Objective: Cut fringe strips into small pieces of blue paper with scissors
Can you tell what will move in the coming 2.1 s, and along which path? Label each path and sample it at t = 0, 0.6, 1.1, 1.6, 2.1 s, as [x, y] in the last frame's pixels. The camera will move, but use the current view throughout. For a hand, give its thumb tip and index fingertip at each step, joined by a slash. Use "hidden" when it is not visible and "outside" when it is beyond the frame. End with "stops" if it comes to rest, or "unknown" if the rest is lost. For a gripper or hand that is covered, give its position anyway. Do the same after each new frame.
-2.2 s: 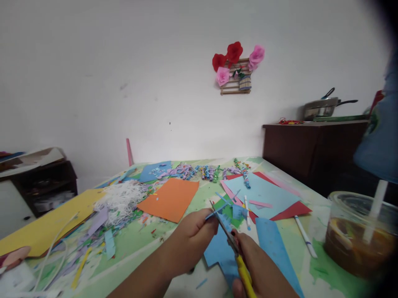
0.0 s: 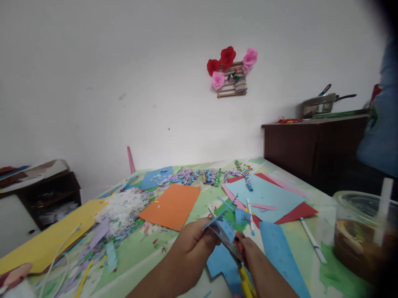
yellow-handled scissors: [241, 263] [240, 270] [240, 272] [241, 270] [240, 265]
small fringed blue paper strip: [218, 219] [228, 225] [227, 227] [234, 229] [226, 218]
left hand: [217, 228]/[218, 246] [225, 238]/[227, 260] [226, 240]/[227, 262] [225, 244]/[213, 269] [221, 230]/[216, 249]
right hand: [230, 254]/[225, 242] [225, 250]/[222, 240] [219, 239]/[218, 230] [237, 285]/[232, 246] [231, 290]/[228, 241]

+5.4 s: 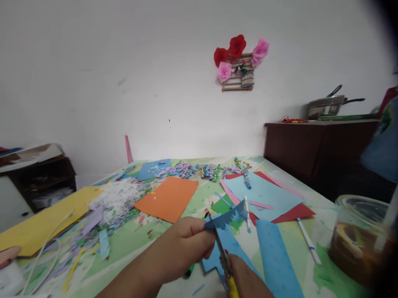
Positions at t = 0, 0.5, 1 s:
small fringed blue paper strip: [228, 217] [226, 225] [216, 217]
left hand: [212, 236]/[200, 256] [209, 240]/[190, 259] [209, 235]/[208, 254]

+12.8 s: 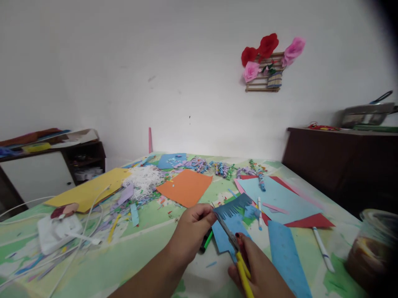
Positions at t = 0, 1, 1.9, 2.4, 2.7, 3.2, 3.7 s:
yellow-handled scissors: [237, 251] [239, 249] [281, 219] [268, 223] [255, 226] [249, 223] [258, 218]
small fringed blue paper strip: [233, 206] [216, 194] [252, 220] [250, 218] [250, 213] stops
notched blue paper sheet: [229, 235] [229, 235] [229, 235] [229, 235] [229, 235] [240, 246] [232, 245]
left hand: [219, 212]/[215, 224] [206, 204]/[202, 210] unknown
right hand: [232, 267]/[231, 239] [235, 269]/[233, 239] [259, 218]/[269, 221] [255, 223]/[261, 222] [252, 230]/[254, 218] [250, 235]/[253, 225] [258, 224]/[261, 222]

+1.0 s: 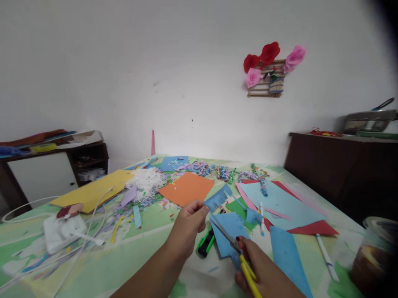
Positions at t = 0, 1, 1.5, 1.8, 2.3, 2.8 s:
yellow-handled scissors: [241, 255] [283, 225] [270, 228] [257, 232] [251, 229] [260, 224]
small fringed blue paper strip: [218, 199] [254, 225] [252, 223] [252, 218] stops
notched blue paper sheet: [231, 235] [231, 235] [231, 235] [231, 235] [242, 252] [234, 251]
right hand: [238, 275]/[235, 245] [261, 224]/[272, 227] [257, 228]/[263, 227] [254, 236]/[256, 223] [252, 241]/[255, 231] [260, 230]/[263, 228]

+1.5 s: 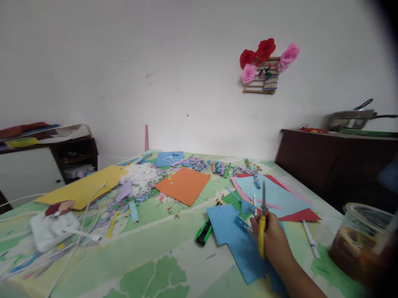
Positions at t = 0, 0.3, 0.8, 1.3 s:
yellow-handled scissors: [263, 217] [251, 220] [245, 218] [254, 214]
notched blue paper sheet: [239, 240] [239, 240] [237, 239] [230, 238]
right hand: [252, 217]/[256, 216] [248, 225]/[250, 213] [246, 229]/[249, 220] [254, 219]/[256, 217]

